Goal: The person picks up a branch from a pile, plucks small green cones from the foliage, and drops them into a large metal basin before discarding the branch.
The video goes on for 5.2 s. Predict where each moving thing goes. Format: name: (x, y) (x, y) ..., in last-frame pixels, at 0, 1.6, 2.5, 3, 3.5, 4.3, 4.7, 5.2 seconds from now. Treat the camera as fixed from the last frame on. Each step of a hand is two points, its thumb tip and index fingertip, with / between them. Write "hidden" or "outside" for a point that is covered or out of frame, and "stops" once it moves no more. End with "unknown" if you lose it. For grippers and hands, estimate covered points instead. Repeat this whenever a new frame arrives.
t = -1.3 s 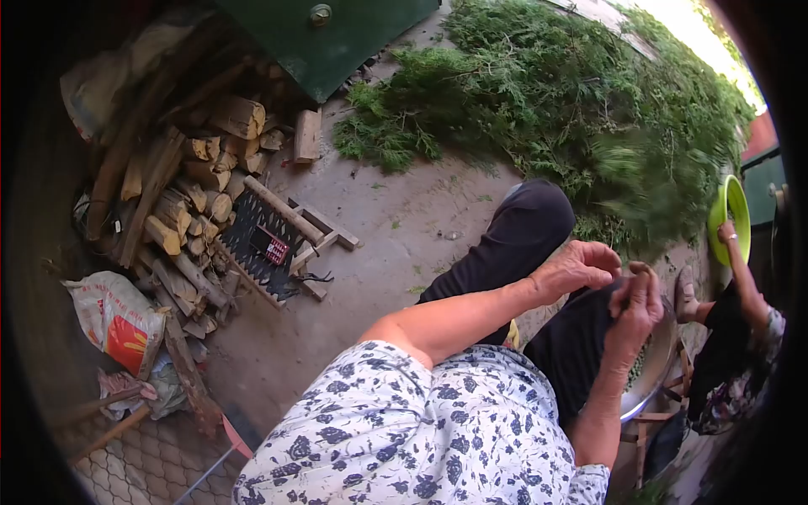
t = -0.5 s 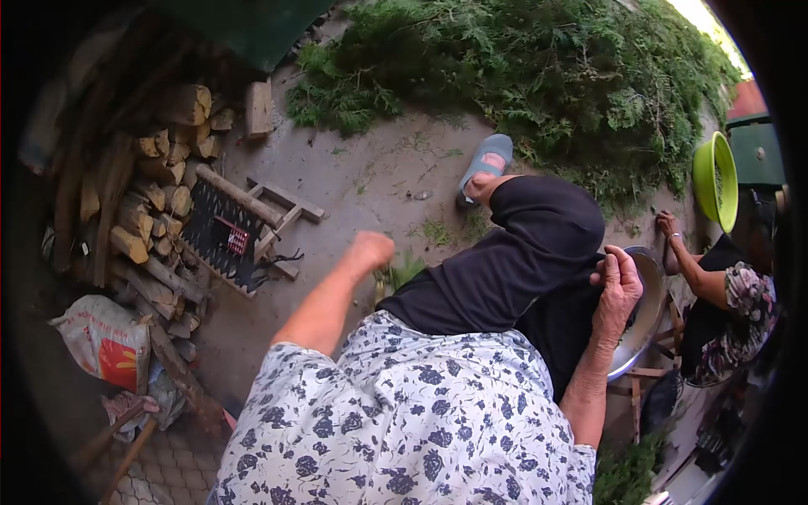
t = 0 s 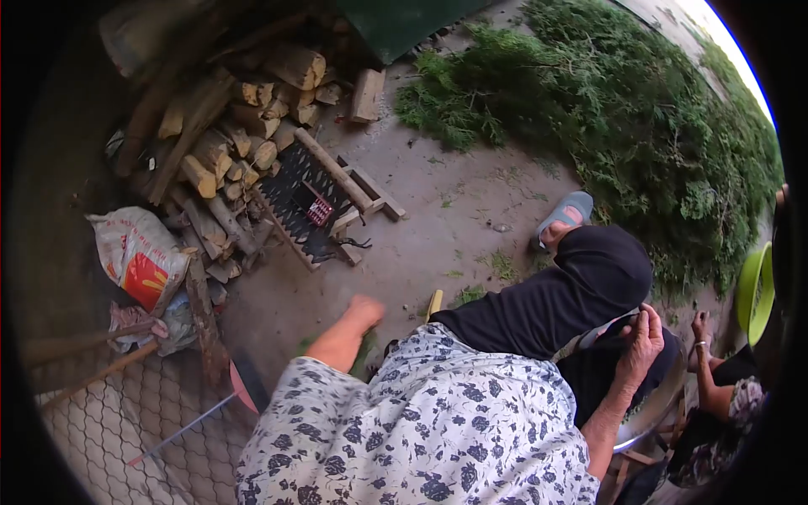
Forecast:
leafy green cypress sprig: (360, 353) (658, 150) hidden hidden hidden hidden hidden hidden
cypress branch with green cones: hidden hidden hidden (685, 152) (677, 167) (732, 251) (743, 266) (738, 249)
left hand: (373, 316)/(373, 316) (638, 163)/(645, 132) (691, 295)/(694, 292) (706, 246)/(715, 237) (705, 238)/(711, 227) (738, 236)/(741, 218) (752, 246)/(747, 241) (738, 237)/(739, 252)
right hand: (646, 312)/(642, 304) (639, 321)/(637, 313) (640, 268)/(639, 265) (674, 165)/(680, 158) (680, 175)/(679, 177) (742, 266)/(738, 264) (741, 281)/(736, 280) (732, 278)/(740, 269)

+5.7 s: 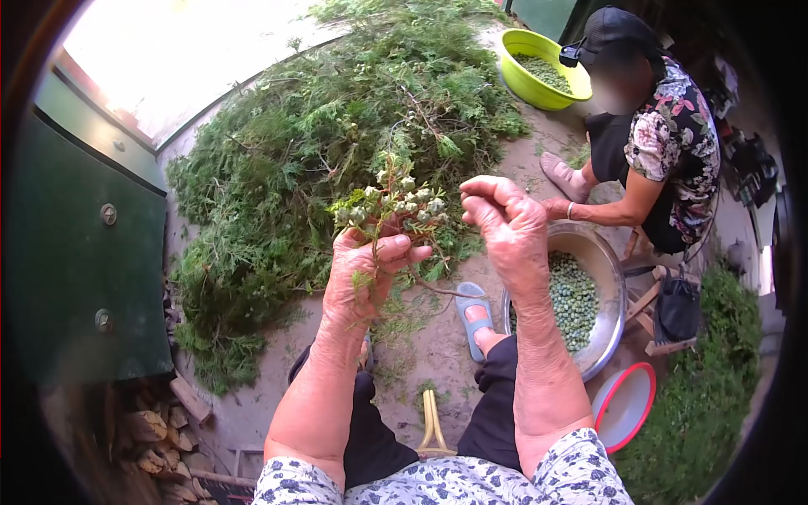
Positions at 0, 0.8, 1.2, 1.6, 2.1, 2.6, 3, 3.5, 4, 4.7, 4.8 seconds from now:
cypress branch with green cones: (389, 217) (394, 220) (405, 221) (396, 224) (403, 225) (408, 225) (408, 228) (402, 231) (415, 233) (400, 226) (400, 225)
handful of small green cones: hidden hidden hidden (483, 200) hidden hidden hidden hidden hidden (481, 219) (483, 211)
left hand: (405, 241)/(399, 204) (408, 228)/(409, 223) (425, 232)/(423, 227) (407, 232)/(402, 224) (408, 240)/(406, 222) (410, 243)/(418, 228) (407, 243)/(415, 231) (402, 250)/(417, 241) (421, 265)/(428, 256) (409, 237)/(411, 226) (409, 237)/(411, 226)
right hand: (469, 202)/(467, 190) (447, 219)/(437, 202) (458, 207)/(446, 198) (490, 192)/(479, 185) (455, 201)/(432, 203) (457, 202)/(440, 207) (455, 209)/(439, 214) (476, 187)/(463, 190) (452, 221)/(431, 223) (496, 188)/(477, 187) (496, 194)/(482, 191)

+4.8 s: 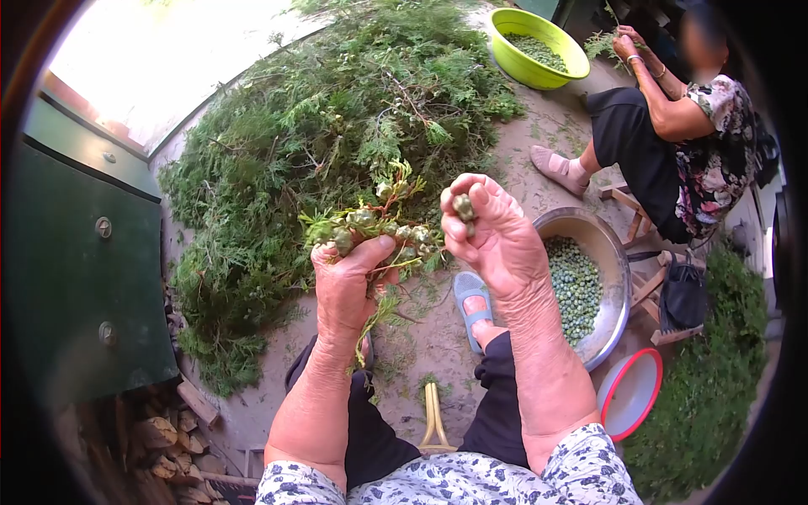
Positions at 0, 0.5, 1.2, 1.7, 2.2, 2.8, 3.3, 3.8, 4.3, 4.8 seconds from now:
handful of small green cones: (463, 210) (448, 206) (434, 244) (459, 258) (452, 248) (442, 237) (436, 237) (433, 239) (501, 211) hidden
left hand: (385, 241)/(387, 228) (390, 236)/(390, 226) (393, 238)/(394, 224) (395, 242)/(391, 232) (391, 235)/(388, 231) (402, 239)/(396, 235) (395, 234)/(392, 227) (397, 234)/(395, 229) (385, 236)/(385, 235) (392, 233)/(388, 229)
right hand: (478, 190)/(462, 187) (435, 218)/(430, 201) (432, 214)/(423, 223) (441, 215)/(434, 233) (431, 226)/(424, 213) (414, 251)/(416, 224) (415, 252)/(410, 228) (398, 257)/(407, 226) (497, 172)/(492, 173) (412, 255)/(409, 233)

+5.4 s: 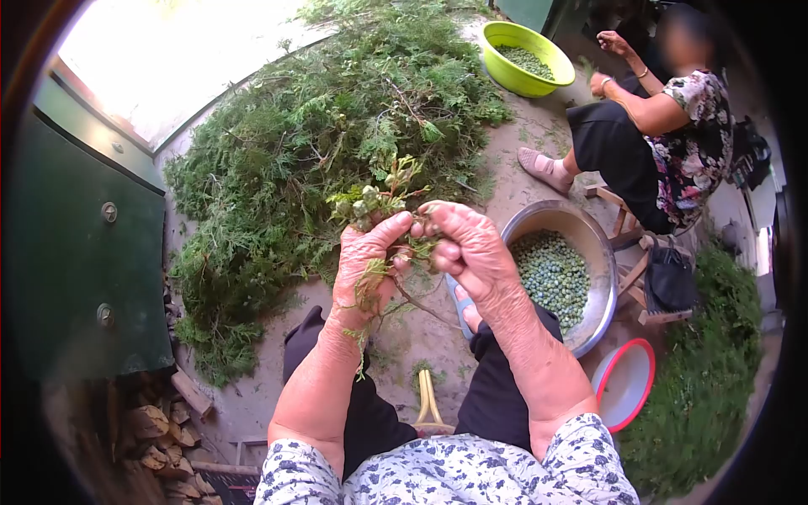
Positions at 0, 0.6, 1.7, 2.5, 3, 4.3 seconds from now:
cypress branch with green cones: (381, 212) (374, 375) (386, 405) (400, 385) (425, 391) (411, 400)
left hand: (403, 215)/(400, 213) (377, 382)/(385, 370) (394, 404)/(401, 401) (393, 392)/(406, 385) (421, 396)/(432, 394) (418, 409)/(421, 404)
right hand: (441, 210)/(429, 208) (607, 272)/(600, 263) (421, 439)/(419, 427) (593, 299)/(589, 292) (490, 371)/(454, 387) (522, 323)/(517, 341)

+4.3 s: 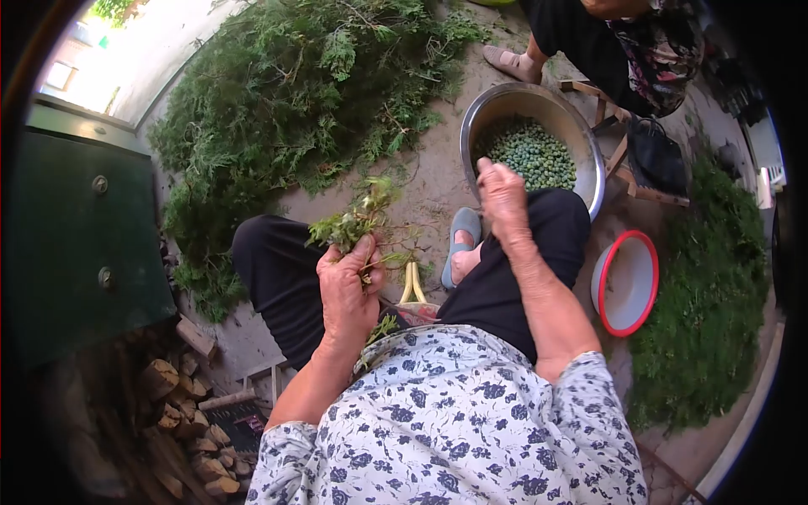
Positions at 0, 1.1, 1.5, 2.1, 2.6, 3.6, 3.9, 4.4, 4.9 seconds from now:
cypress branch with green cones: (357, 227) (399, 220) (390, 225) (384, 227) (383, 227) (387, 239) (385, 236) (396, 235) (405, 257)
left hand: (365, 235)/(370, 234) (408, 233)/(407, 236) (401, 239)/(399, 242) (397, 239)/(397, 239) (401, 240)/(402, 242) (400, 259)/(401, 256) (395, 252)/(398, 248) (404, 256)/(407, 257) (411, 261)/(411, 265)
right hand: (481, 163)/(482, 186) (439, 220)/(422, 196) (432, 231)/(425, 213) (534, 156)/(533, 137) (427, 195)/(422, 200) (415, 218)/(408, 229) (427, 205)/(424, 204) (416, 231)/(410, 213) (407, 255)/(400, 240)

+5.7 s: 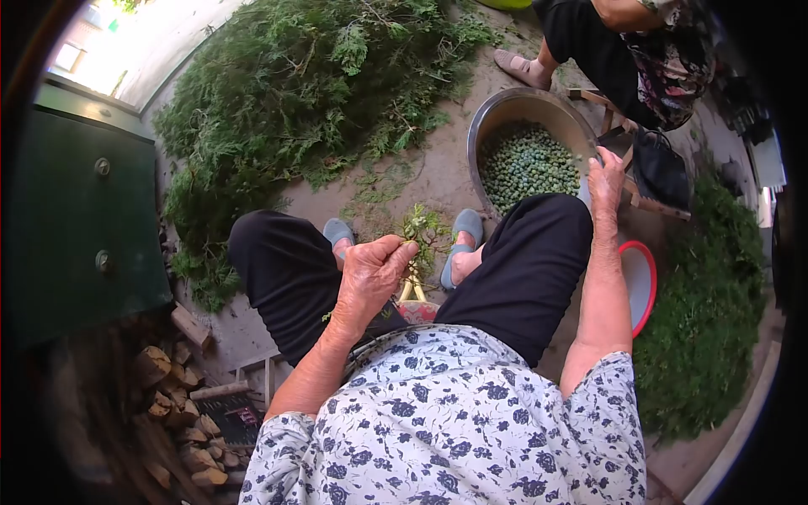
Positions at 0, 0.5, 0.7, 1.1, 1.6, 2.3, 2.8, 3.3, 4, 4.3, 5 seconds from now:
cypress branch with green cones: (419, 234) (426, 240) (423, 241) (427, 251) (420, 239) (429, 268) (364, 207) (320, 184) (350, 106) hidden hidden
left hand: (412, 247)/(409, 256) (421, 250)/(417, 250) (422, 250)/(418, 248) (417, 252)/(420, 265) (408, 244)/(410, 257) (419, 271)/(421, 274) (354, 216)/(365, 221) (320, 189)/(324, 188) (307, 98)/(300, 104) (286, 79)/(287, 81) (255, 82)/(267, 76)
right hand: (592, 157)/(599, 148) (424, 240)/(426, 213) (432, 216)/(433, 208) (430, 235)/(411, 226) (428, 226)/(424, 217) (435, 269)/(418, 252) (485, 200)/(476, 179) (554, 133)/(552, 122) (414, 155)/(413, 155) (415, 193)/(419, 192) (450, 232)/(451, 236)

